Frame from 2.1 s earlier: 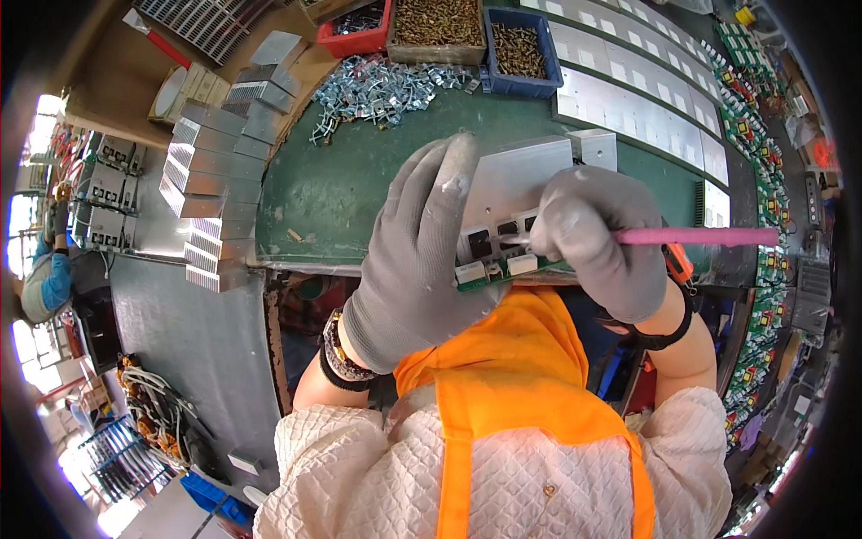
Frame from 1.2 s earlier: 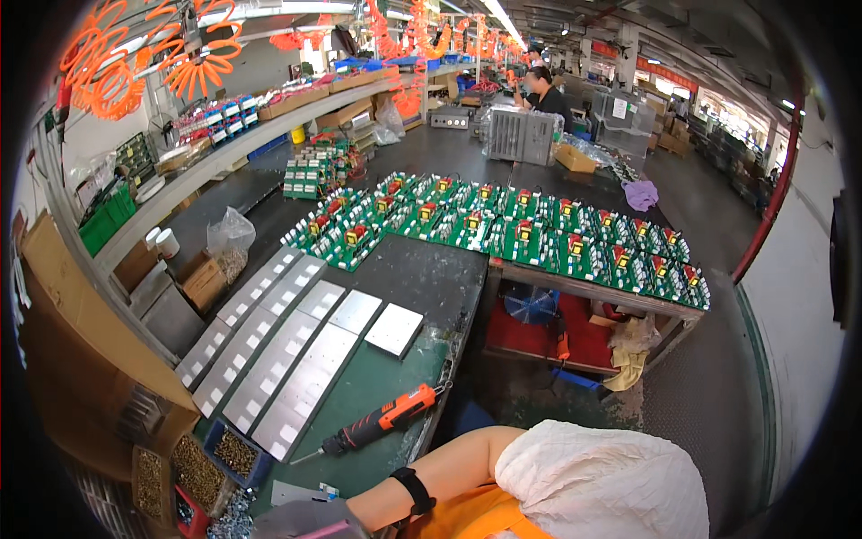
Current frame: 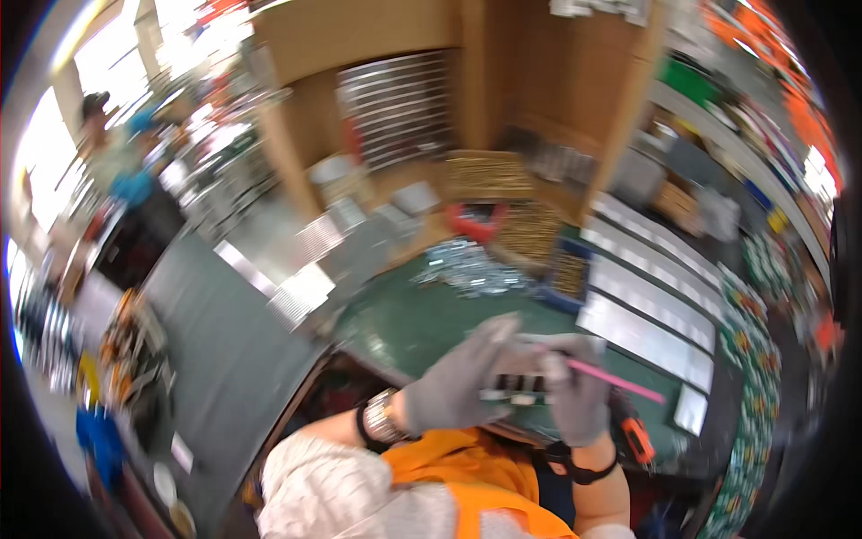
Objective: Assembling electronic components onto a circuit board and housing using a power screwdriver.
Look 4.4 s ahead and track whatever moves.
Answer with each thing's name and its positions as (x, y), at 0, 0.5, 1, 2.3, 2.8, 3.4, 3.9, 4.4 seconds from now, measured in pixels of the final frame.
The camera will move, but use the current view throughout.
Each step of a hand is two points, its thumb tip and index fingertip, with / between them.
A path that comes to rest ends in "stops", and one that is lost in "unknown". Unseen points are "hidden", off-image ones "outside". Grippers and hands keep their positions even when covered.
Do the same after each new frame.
green circuit board with aluminum heatsinks: (525, 371) (537, 362) (537, 354) (510, 365) (519, 375) (506, 382) (511, 388) (516, 382)
pink stick tool: (603, 376) (609, 350) (548, 331) (615, 323) (609, 334) (599, 338) (597, 394) (609, 391)
left hand: (511, 403)/(522, 318) (516, 399)/(518, 306) (514, 407)/(500, 309) (501, 393)/(503, 283) (506, 396)/(509, 300) (496, 407)/(500, 302) (492, 419)/(509, 316) (499, 410)/(515, 320)
right hand: (554, 356)/(550, 350) (560, 339)/(552, 343) (517, 342)/(516, 336) (550, 332)/(544, 341) (543, 345)/(543, 354) (546, 349)/(542, 362) (521, 398)/(532, 394) (524, 391)/(532, 393)

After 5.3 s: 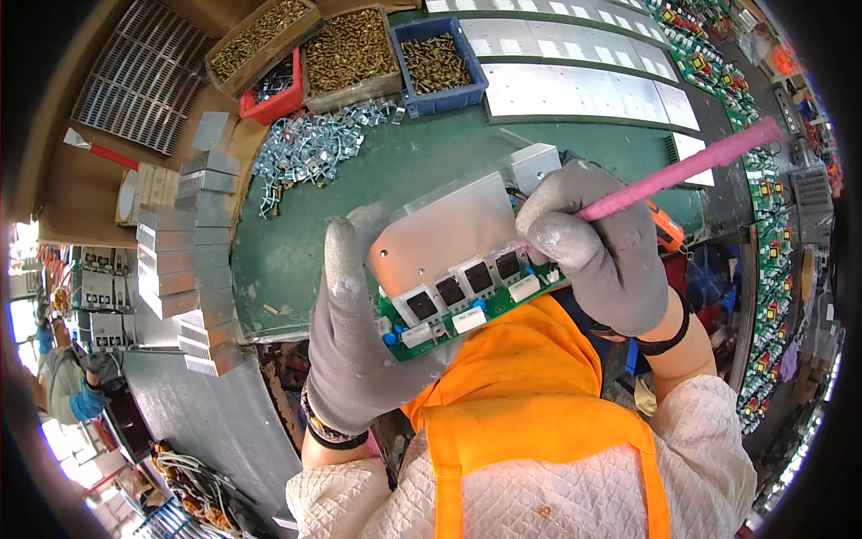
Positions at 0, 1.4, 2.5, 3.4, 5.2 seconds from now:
green circuit board with aluminum heatsinks: (458, 263) (426, 202) stops
pink stick tool: (660, 182) (517, 173) stops
orange and black power screwdriver: (660, 225) (660, 225) (604, 323) (490, 332) (505, 336)
left hand: (477, 329)/(331, 211) (370, 238)/(337, 175) (330, 92)/(336, 87) (318, 168)/(338, 163) (376, 213)/(383, 182)
right hand: (545, 232)/(536, 232) (635, 234)/(643, 188) (617, 309)/(568, 353) (483, 407)/(465, 330) (500, 403)/(494, 329)

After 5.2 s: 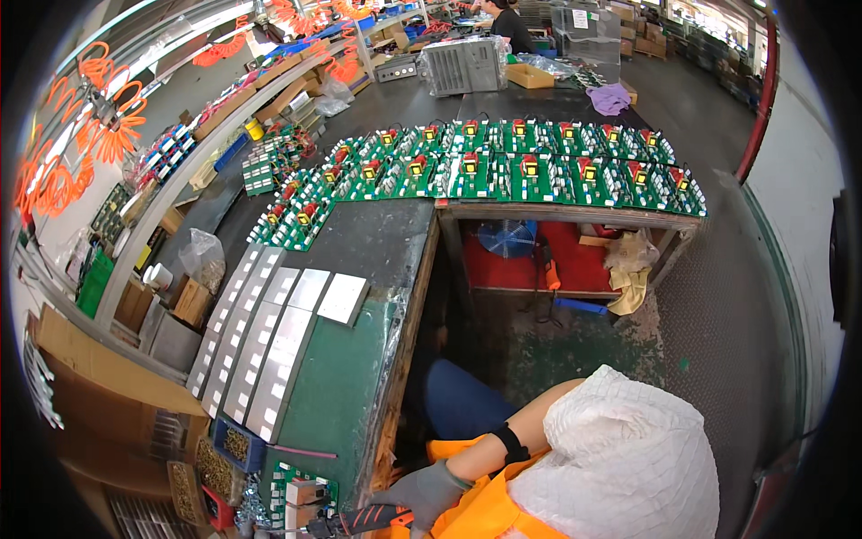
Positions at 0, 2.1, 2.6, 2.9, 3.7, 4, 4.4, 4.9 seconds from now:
orange and black power screwdriver: (357, 520) (395, 471) (402, 499) (402, 511) (421, 488) (425, 481) (411, 489) (402, 498)
left hand: (258, 531)/(254, 520) outside (403, 525)/(396, 521) (391, 519)/(388, 515) (311, 537)/(281, 530) (317, 505)/(276, 492) (313, 513)/(265, 487) (314, 510)/(266, 486)
right hand: (423, 537)/(378, 514) (438, 479)/(402, 464) (444, 511)/(406, 493) (451, 525)/(408, 510) (470, 508)/(437, 482) (472, 503)/(438, 475) (455, 509)/(426, 486) (435, 515)/(416, 500)

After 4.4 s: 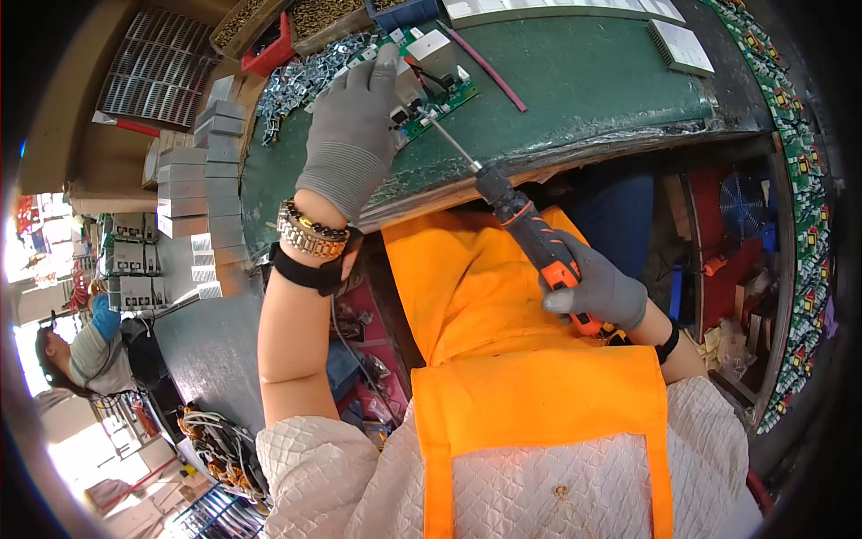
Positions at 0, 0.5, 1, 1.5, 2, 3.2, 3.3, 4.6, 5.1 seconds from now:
orange and black power screwdriver: (528, 229) (513, 226) (513, 225) (510, 226) (506, 226) (499, 228) (499, 226) (498, 222) (539, 238)
left hand: (394, 128)/(389, 47) (401, 126)/(391, 48) (396, 119)/(386, 49) (394, 118)/(384, 48) (391, 114)/(387, 48) (387, 114)/(381, 46) (379, 114)/(382, 53) (374, 107)/(392, 45) (297, 80)/(294, 56)
right hand: (545, 308)/(535, 243) (534, 294)/(513, 243) (542, 292)/(514, 249) (543, 293)/(509, 254) (531, 294)/(514, 267) (518, 299)/(504, 252) (515, 301)/(503, 248) (529, 297)/(504, 268) (568, 326)/(540, 266)

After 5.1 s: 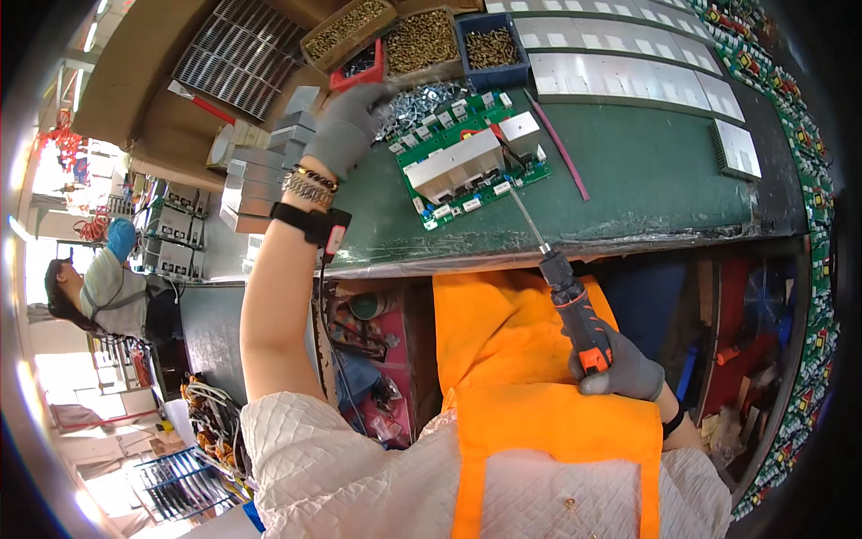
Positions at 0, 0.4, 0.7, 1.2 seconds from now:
orange and black power screwdriver: (574, 310) (574, 303) (574, 305) (531, 292)
left hand: (391, 111)/(391, 86) (410, 113)/(402, 110) (406, 111)/(397, 107) (415, 151)/(425, 132)
right hand: (580, 391)/(568, 334) (574, 388)/(569, 327) (570, 391)/(568, 325) (530, 383)/(539, 298)

